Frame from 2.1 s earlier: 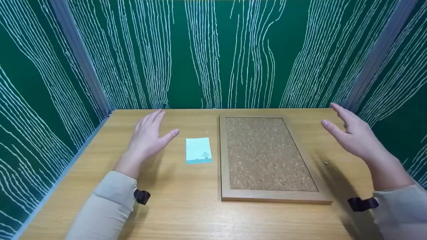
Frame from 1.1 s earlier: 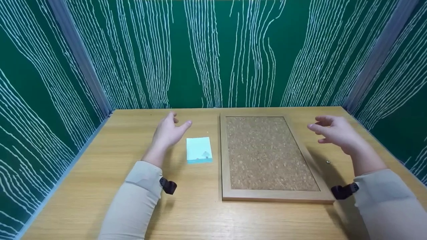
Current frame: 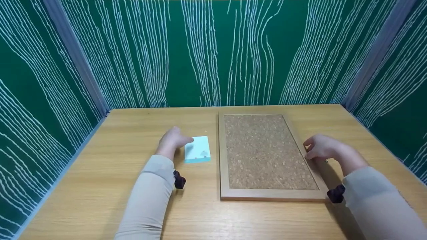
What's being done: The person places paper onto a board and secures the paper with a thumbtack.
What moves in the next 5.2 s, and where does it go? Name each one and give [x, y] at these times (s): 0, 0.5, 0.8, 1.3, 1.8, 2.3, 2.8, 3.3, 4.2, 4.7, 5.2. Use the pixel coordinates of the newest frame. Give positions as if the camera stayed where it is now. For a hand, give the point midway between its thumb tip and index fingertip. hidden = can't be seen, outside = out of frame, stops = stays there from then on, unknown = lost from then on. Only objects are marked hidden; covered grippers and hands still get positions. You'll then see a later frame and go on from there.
light blue note paper: [197, 149] [197, 150] [196, 150] [196, 149] [202, 144] [204, 135] [203, 130] [214, 130] [241, 139] [244, 149] [247, 156]
left hand: [195, 135] [198, 144] [199, 144] [197, 135] [204, 130] [202, 121] [197, 117] [208, 117] [236, 126] [241, 136] [242, 142]

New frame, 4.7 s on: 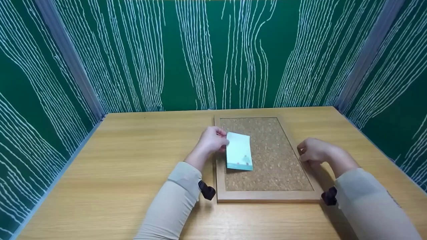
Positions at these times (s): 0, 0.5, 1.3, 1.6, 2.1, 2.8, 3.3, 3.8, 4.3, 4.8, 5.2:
light blue note paper: [239, 151] [242, 158] stops
left hand: [236, 138] [237, 144] [240, 129] [243, 134] [241, 149] [240, 157] stops
right hand: [308, 153] [307, 153] [307, 154] [307, 154] [306, 156] [307, 158] [306, 155] [306, 138] [328, 119] [335, 136] [332, 154]

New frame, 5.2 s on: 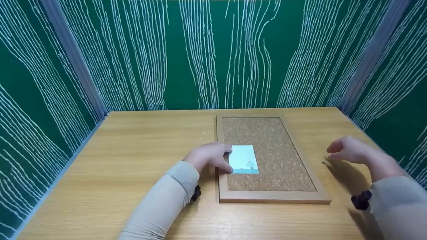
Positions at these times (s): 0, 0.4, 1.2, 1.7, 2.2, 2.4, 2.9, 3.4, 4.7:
right hand: [336, 154] [333, 162] [334, 152] [335, 146] [336, 149] [334, 153] [334, 163] [331, 164] [334, 148]

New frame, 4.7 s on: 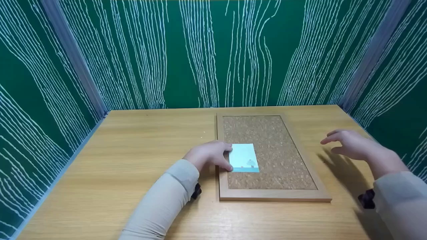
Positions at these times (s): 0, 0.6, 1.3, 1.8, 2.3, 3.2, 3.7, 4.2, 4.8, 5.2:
small metal thumbtack: hidden hidden hidden hidden [322, 155] [311, 125] [293, 124] [274, 121] [255, 118] [248, 124]
right hand: [335, 147] [330, 155] [331, 160] [332, 163] [330, 154] [321, 126] [304, 124] [284, 121] [264, 117] [256, 123]

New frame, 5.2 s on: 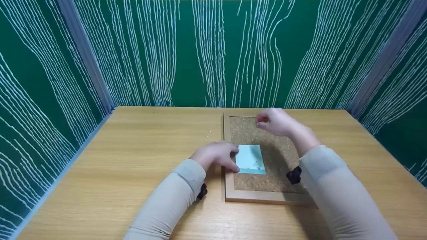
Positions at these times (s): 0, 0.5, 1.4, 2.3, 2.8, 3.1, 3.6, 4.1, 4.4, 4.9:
small metal thumbtack: [256, 125] [247, 139] [243, 146] stops
right hand: [265, 125] [256, 139] [251, 146] stops

